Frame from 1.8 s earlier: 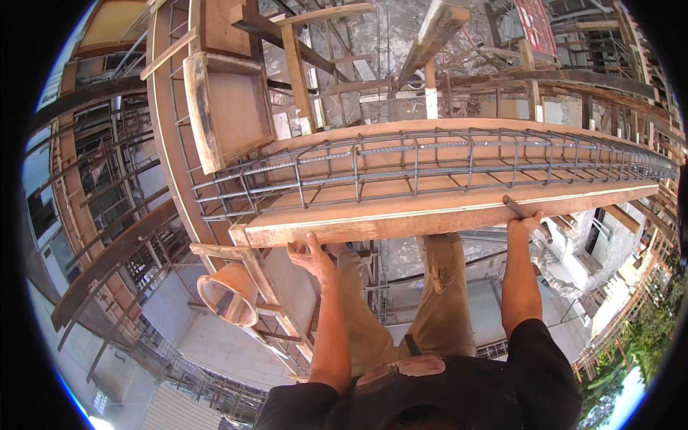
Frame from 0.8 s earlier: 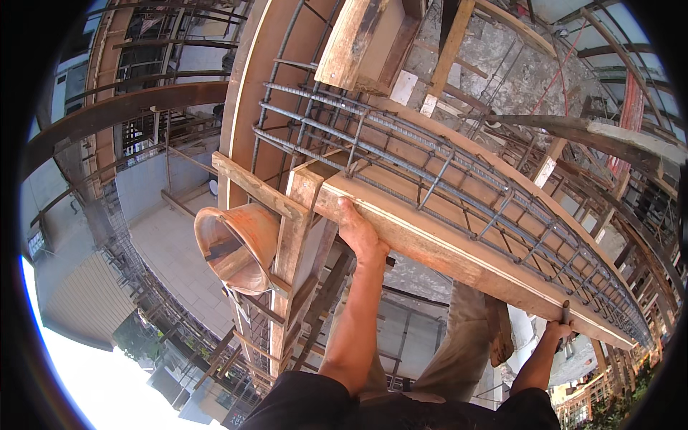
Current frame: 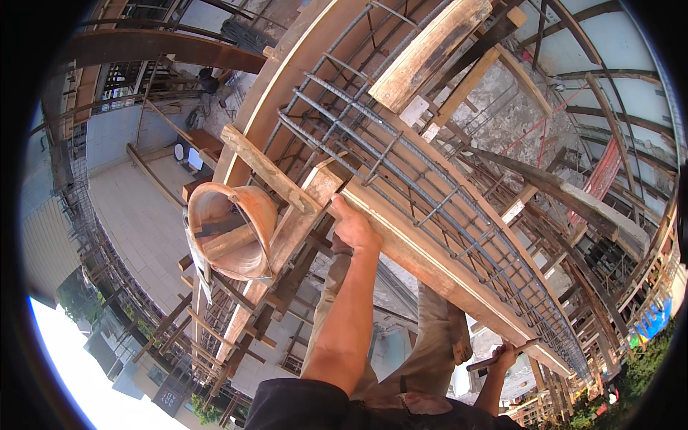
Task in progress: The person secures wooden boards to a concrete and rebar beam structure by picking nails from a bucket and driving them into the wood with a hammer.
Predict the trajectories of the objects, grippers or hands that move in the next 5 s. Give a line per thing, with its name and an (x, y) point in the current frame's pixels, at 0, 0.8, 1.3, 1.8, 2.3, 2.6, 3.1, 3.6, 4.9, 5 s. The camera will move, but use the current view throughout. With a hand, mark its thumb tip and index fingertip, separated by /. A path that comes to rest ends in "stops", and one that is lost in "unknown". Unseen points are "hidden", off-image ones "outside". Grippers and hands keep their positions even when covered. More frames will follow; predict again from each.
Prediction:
wooden-handled hammer: (507, 354) (467, 226) (469, 223) (462, 212) (460, 207) (458, 211) (458, 214) (463, 218) (469, 224) (471, 224)
long plywood formwork board: (451, 279) (431, 268) (430, 266) (432, 265) (438, 268) (432, 265) (437, 269) (433, 267) stops
left hand: (332, 196)/(355, 208) (339, 200)/(353, 206) (340, 198)/(357, 213) (332, 193)/(351, 220) (331, 192)/(348, 215) (331, 192)/(347, 213) (331, 195)/(345, 220) (334, 196)/(351, 219) (340, 200)/(354, 212) (341, 200)/(355, 209)
right hand: (511, 340)/(509, 341) (454, 217)/(458, 219) (454, 218)/(461, 221) (447, 214)/(458, 215) (446, 214)/(456, 214) (445, 216)/(456, 215) (444, 219)/(455, 221) (448, 220)/(458, 216) (455, 220)/(461, 220) (456, 221)/(462, 221)

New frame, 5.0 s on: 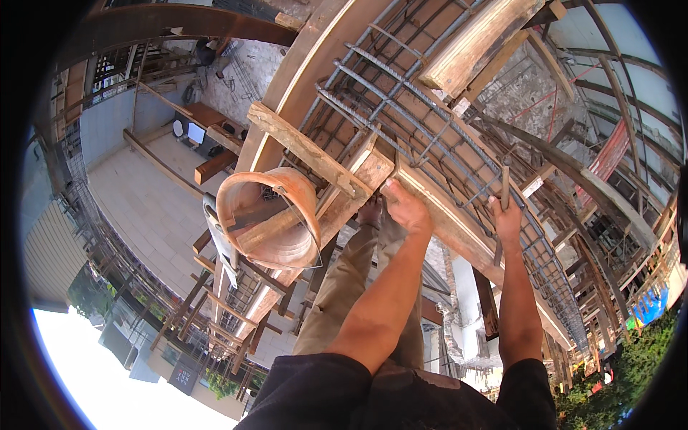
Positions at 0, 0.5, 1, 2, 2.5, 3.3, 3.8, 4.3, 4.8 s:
wooden-handled hammer: (504, 202) (505, 194) (501, 198) (499, 198) (497, 195) (501, 247) (497, 289) stops
long plywood formwork board: (473, 245) (476, 249) (474, 244) (476, 244) (475, 245) (496, 264) (496, 272) (492, 263) (491, 261)
left hand: (389, 179)/(395, 185) (385, 180)/(393, 186) (384, 177)/(396, 194) (380, 180)/(387, 190) (378, 180)/(389, 195) (376, 176)/(387, 193) (393, 172)/(400, 179) (378, 168)/(390, 176) (379, 168)/(390, 173)
right hand: (491, 199)/(496, 198) (491, 196)/(496, 197) (489, 197)/(495, 197) (487, 197)/(495, 197) (485, 198)/(493, 197) (491, 242)/(494, 237) (511, 303)/(506, 290) (513, 295)/(508, 283) (515, 295)/(511, 286)

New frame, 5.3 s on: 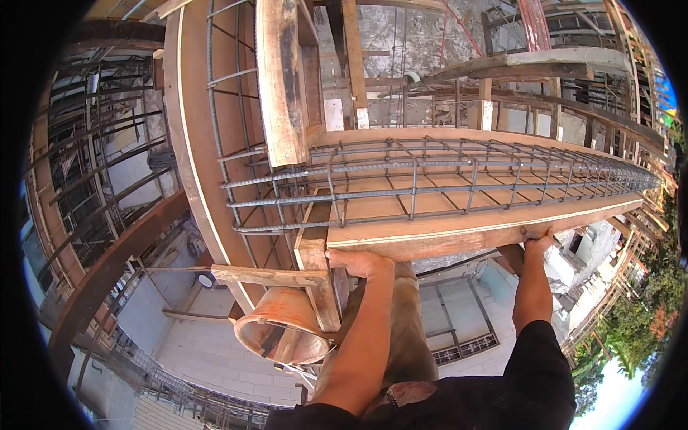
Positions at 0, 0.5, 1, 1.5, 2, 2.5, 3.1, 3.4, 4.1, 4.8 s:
wooden-handled hammer: (533, 234) (528, 231) (527, 225) (526, 224) (533, 224) (525, 229) (453, 204) (442, 194) (408, 152) (410, 156)
long plywood formwork board: (473, 230) (468, 230) (467, 229) (466, 229) (463, 229) (468, 228) (463, 233) (452, 233) stops
left hand: (326, 252)/(349, 246) (323, 252)/(349, 248) (323, 248)/(344, 243) (321, 250)/(346, 246) (325, 249)/(354, 248) (324, 247)/(353, 246) (331, 242)/(363, 242) (335, 244)/(364, 241) (338, 242)/(360, 234) (353, 242)/(364, 236)
right hand: (553, 227)/(544, 219) (552, 222)/(543, 216) (550, 221)/(544, 212) (549, 221)/(542, 214) (553, 221)/(544, 214) (547, 216)/(546, 217) (438, 208)/(447, 202) (431, 201)/(437, 185) (389, 162)/(402, 153) (396, 168)/(409, 161)

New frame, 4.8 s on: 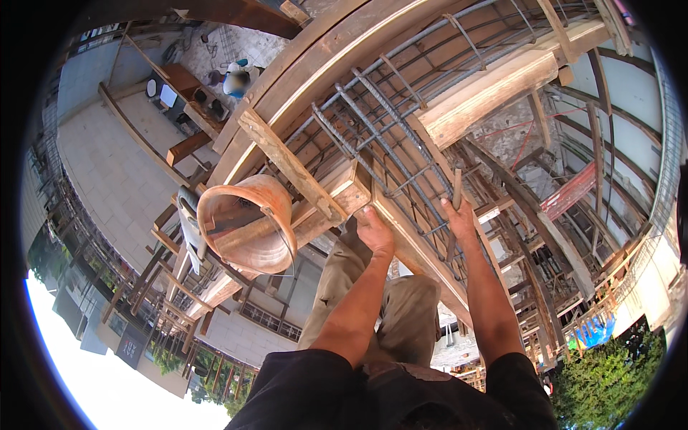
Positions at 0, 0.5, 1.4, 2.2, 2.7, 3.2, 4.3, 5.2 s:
wooden-handled hammer: (456, 201) (462, 193) (463, 191) (463, 199) (480, 184) (490, 169) (490, 197) (434, 225)
long plywood formwork board: (432, 269) (404, 228) (386, 199) (382, 205) (384, 200) (455, 292) (452, 282) (377, 199)
left hand: (367, 207)/(370, 207) (374, 203)/(372, 203) (374, 204)/(376, 193) (374, 208)/(378, 212) (369, 206)/(374, 205) (368, 212)/(371, 206) (368, 212)/(369, 204) (373, 203)/(377, 200)
right hand: (443, 198)/(449, 201) (447, 196)/(451, 193) (449, 193)/(454, 190) (449, 201)/(454, 196) (465, 186)/(470, 179) (485, 175)/(486, 173) (488, 206)/(485, 212) (445, 245)/(443, 233)

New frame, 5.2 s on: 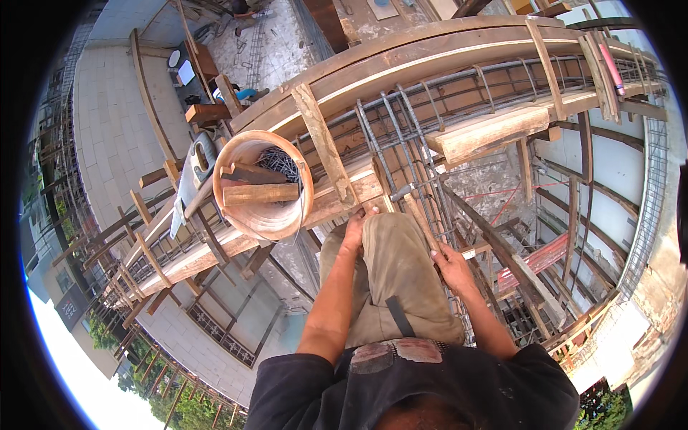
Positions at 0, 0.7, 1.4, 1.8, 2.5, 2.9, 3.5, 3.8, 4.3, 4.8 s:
wooden-handled hammer: (428, 233) (437, 213) (413, 209) (414, 211) (417, 208) (414, 208) (416, 205) stops
bunch of short wood blocks: (259, 188) (259, 188) (259, 188) (259, 188) (259, 188) (257, 184) (265, 155) (286, 176) (291, 172) (229, 177)
left hand: (374, 208)/(375, 208) (363, 227)/(365, 223) (285, 157)/(284, 154) (290, 146)/(285, 150) (269, 179)/(265, 175) (255, 182)/(234, 200) (285, 149)/(262, 149) (319, 169)/(300, 167) (321, 171)/(308, 158) (255, 185)/(225, 181)
right hand: (436, 252)/(434, 244) (440, 242)/(436, 234) (411, 242)/(412, 238) (411, 242)/(413, 239) (413, 240)/(414, 234) (413, 239)/(413, 233) (414, 236)/(415, 232) (417, 235)/(418, 230) (417, 234)/(419, 231) (419, 230)/(420, 229)

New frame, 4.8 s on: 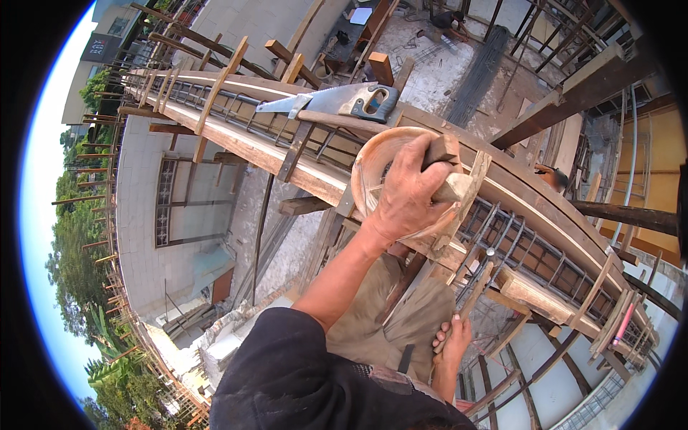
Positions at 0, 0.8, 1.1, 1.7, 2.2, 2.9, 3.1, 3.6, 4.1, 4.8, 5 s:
bunch of short wood blocks: (446, 170) (306, 163) (308, 171) (316, 157) (294, 172) (300, 178) (300, 178) (292, 179) (298, 178) stops
steel nail: hidden hidden hidden hidden hidden hidden hidden hidden hidden (430, 194) (461, 221)
left hand: (446, 194)/(448, 172) (288, 148)/(274, 158) (311, 147)/(299, 140) (329, 155)/(322, 138) (293, 146)/(281, 144) (309, 161)/(275, 158) (311, 164)/(273, 165) (296, 159)/(261, 157) (387, 196)/(387, 198) (433, 192)/(435, 187) (461, 228)/(464, 220)

